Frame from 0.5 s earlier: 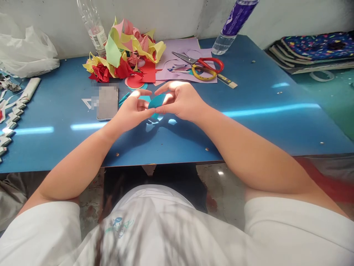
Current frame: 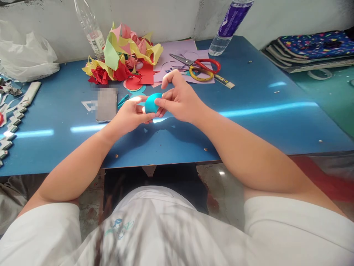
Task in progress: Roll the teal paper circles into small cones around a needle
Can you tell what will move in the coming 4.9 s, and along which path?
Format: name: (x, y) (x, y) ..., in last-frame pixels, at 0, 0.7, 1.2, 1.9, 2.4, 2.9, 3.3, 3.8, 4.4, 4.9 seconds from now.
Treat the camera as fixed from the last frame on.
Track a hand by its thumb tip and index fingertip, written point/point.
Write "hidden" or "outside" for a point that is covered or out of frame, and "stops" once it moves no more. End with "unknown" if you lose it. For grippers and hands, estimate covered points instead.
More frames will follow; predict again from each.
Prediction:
teal paper circle: (153, 103) (151, 93) (151, 92) (151, 93) (152, 95) (153, 96) (156, 97) (156, 99) (154, 101) (155, 105)
left hand: (159, 118)/(155, 105) (150, 104)/(146, 98) (151, 106)/(148, 87) (152, 108)/(151, 91) (150, 109)/(153, 89) unknown
right hand: (152, 102)/(162, 91) (152, 98)/(158, 89) (157, 98)/(153, 86) (156, 101)/(154, 92) (156, 103)/(158, 100) (155, 112)/(157, 103) (150, 111)/(160, 102) (150, 109)/(156, 83) (151, 103)/(155, 85) (148, 106)/(158, 86)

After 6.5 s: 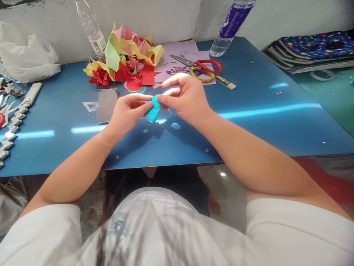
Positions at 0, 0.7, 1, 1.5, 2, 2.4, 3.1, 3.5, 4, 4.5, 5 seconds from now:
right hand: (150, 99)/(163, 88) (150, 100)/(163, 88) (157, 85)/(162, 84) (151, 99)/(160, 86) (150, 104)/(160, 89) (150, 102)/(162, 88) (151, 103)/(162, 86) (154, 92)/(164, 85) (152, 103)/(163, 90) (155, 91)/(164, 86) (153, 101)/(161, 89)

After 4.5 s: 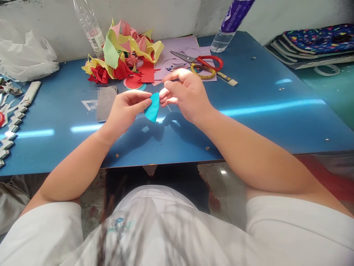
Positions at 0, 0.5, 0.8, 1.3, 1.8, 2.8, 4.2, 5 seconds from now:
teal paper circle: (153, 107) (152, 108) (152, 107) (153, 112) (151, 108) (153, 110) (152, 109) (150, 115)
left hand: (157, 102)/(153, 98) (157, 102)/(152, 97) (156, 102)/(152, 97) (155, 106)/(153, 104) (154, 104)/(151, 101) (156, 105)/(153, 101) (157, 104)/(151, 100) (148, 112)/(148, 109)
right hand: (154, 88)/(163, 83) (152, 98)/(161, 86) (156, 86)/(164, 82) (156, 102)/(156, 93) (156, 101)/(158, 88) (162, 94)/(167, 89) (156, 101)/(162, 105) (156, 104)/(155, 104)

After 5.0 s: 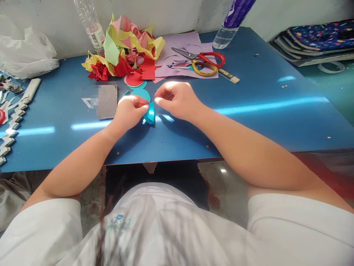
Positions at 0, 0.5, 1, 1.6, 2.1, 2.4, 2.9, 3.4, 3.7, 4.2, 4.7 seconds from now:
teal paper circle: (150, 113) (150, 117) (149, 117) (150, 118) (149, 118) (152, 117) (151, 114) (153, 115) (156, 109) (153, 103) (151, 94)
left hand: (148, 110)/(148, 106) (144, 114)/(148, 110) (142, 114)/(146, 115) (141, 115)/(146, 114) (141, 116)/(146, 114) (140, 115)/(144, 115) (142, 122)/(148, 115) (156, 123)/(151, 118) (156, 117)/(149, 115) (160, 108)/(149, 105) (149, 100)/(144, 81)
right hand: (156, 102)/(155, 102) (155, 110)/(151, 110) (155, 112)/(152, 115) (153, 121)/(153, 115) (148, 129)/(153, 119) (156, 124)/(154, 119) (155, 122)/(161, 118) (160, 112)/(158, 118) (159, 108)/(155, 110) (159, 102)/(159, 101) (155, 104)/(152, 94)

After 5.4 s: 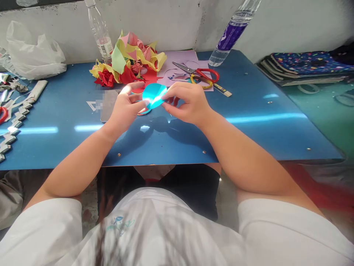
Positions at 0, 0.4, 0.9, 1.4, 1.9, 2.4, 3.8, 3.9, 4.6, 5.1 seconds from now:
teal paper circle: (154, 96) (154, 99) (157, 100) (156, 103) (153, 103) (154, 100) (152, 103) (151, 104) (155, 101) (155, 105)
left hand: (149, 104)/(146, 87) (148, 106)/(146, 92) (159, 109)/(155, 103) (165, 109)/(152, 104) (161, 108)/(142, 99) (158, 101)/(151, 90) (151, 113)/(154, 96) (150, 114)/(156, 100) (163, 104)/(155, 109) (158, 107)/(155, 98)
right hand: (163, 105)/(160, 104) (162, 107)/(160, 104) (158, 107)/(161, 94) (156, 107)/(161, 96) (155, 108)/(156, 105) (160, 103)/(157, 104) (149, 110)/(156, 108) (149, 112)/(155, 109) (153, 101)/(159, 100) (154, 105)/(160, 98)

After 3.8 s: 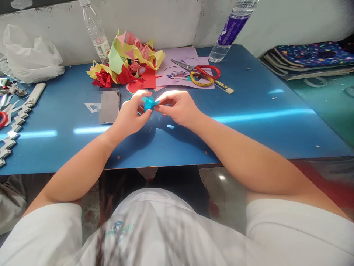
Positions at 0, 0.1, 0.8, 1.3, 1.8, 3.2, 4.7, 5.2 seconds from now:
teal paper circle: (150, 103) (150, 104) (153, 102) (153, 106) (157, 110) (158, 113) (154, 110) (152, 109)
left hand: (150, 114)/(152, 97) (149, 115)/(154, 101) (162, 105)/(154, 109) (157, 107)/(153, 98) (156, 110)/(155, 106) (154, 115)/(147, 119) (155, 113)/(140, 118) (154, 114)/(147, 119)
right hand: (148, 111)/(154, 109) (148, 113)/(153, 110) (151, 102)/(158, 101) (152, 106)/(158, 99) (152, 109)/(157, 101) (157, 114)/(148, 99) (153, 109)/(163, 112) (150, 108)/(167, 111)

